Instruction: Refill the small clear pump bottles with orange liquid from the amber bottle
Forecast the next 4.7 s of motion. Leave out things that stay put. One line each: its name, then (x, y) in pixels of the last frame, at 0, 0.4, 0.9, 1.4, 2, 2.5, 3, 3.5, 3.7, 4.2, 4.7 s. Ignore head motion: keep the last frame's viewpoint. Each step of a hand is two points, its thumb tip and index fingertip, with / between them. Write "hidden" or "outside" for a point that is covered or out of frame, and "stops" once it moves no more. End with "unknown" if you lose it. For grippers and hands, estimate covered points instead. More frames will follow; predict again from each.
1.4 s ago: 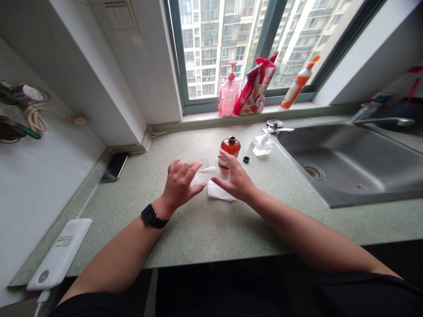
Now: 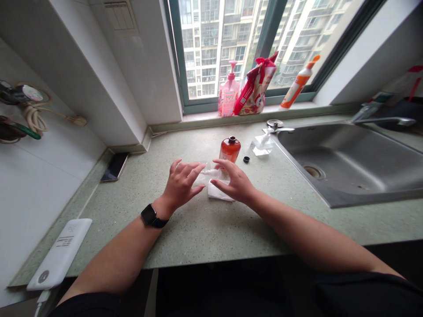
small clear square bottle: (202, 174) (202, 175) (196, 173) (194, 174) (193, 172) (194, 172) (195, 172) (193, 168) (193, 167) (194, 163) (187, 159)
white pump head with tube: (215, 172) (215, 173) (222, 168) (229, 167) (265, 149) (268, 160) (267, 163) stops
left hand: (205, 184)/(206, 166) (205, 184)/(205, 167) (202, 181)/(199, 163) (201, 181)/(197, 161) (199, 180)/(195, 161) (199, 181)/(195, 161) (199, 181)/(195, 161) (199, 179)/(191, 158) (200, 179)/(190, 158) (196, 172)/(184, 156) (187, 165)/(176, 153)
right hand: (211, 181)/(212, 163) (212, 177)/(214, 173) (223, 172)/(220, 167) (229, 172)/(225, 168) (263, 154)/(263, 152) (266, 166)/(266, 166) (264, 167)/(263, 165) (258, 151)/(257, 146) (244, 156)/(246, 143) (228, 164)/(235, 145) (225, 163)/(229, 149)

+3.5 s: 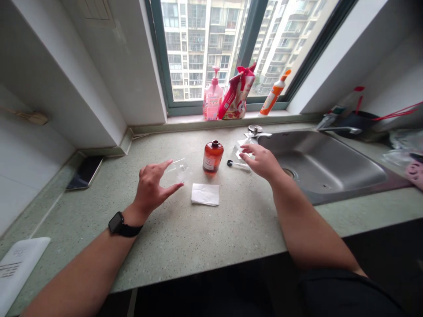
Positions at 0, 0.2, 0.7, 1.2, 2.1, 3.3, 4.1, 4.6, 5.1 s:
small clear square bottle: (174, 173) (175, 172) (176, 168) (168, 163) (191, 165) (188, 170) stops
amber bottle: (213, 157) (213, 157) (212, 158) (210, 157) (224, 146) (215, 154) stops
left hand: (181, 184)/(173, 162) (182, 184)/(172, 162) (178, 177)/(166, 160) (169, 170)/(158, 157) (193, 173)/(183, 155) (198, 179)/(188, 162) stops
right hand: (240, 155)/(239, 150) (227, 160)/(229, 147) (212, 168)/(218, 149) (209, 167)/(213, 152) (215, 157)/(224, 147) (218, 160)/(218, 145) (221, 161)/(215, 145) stops

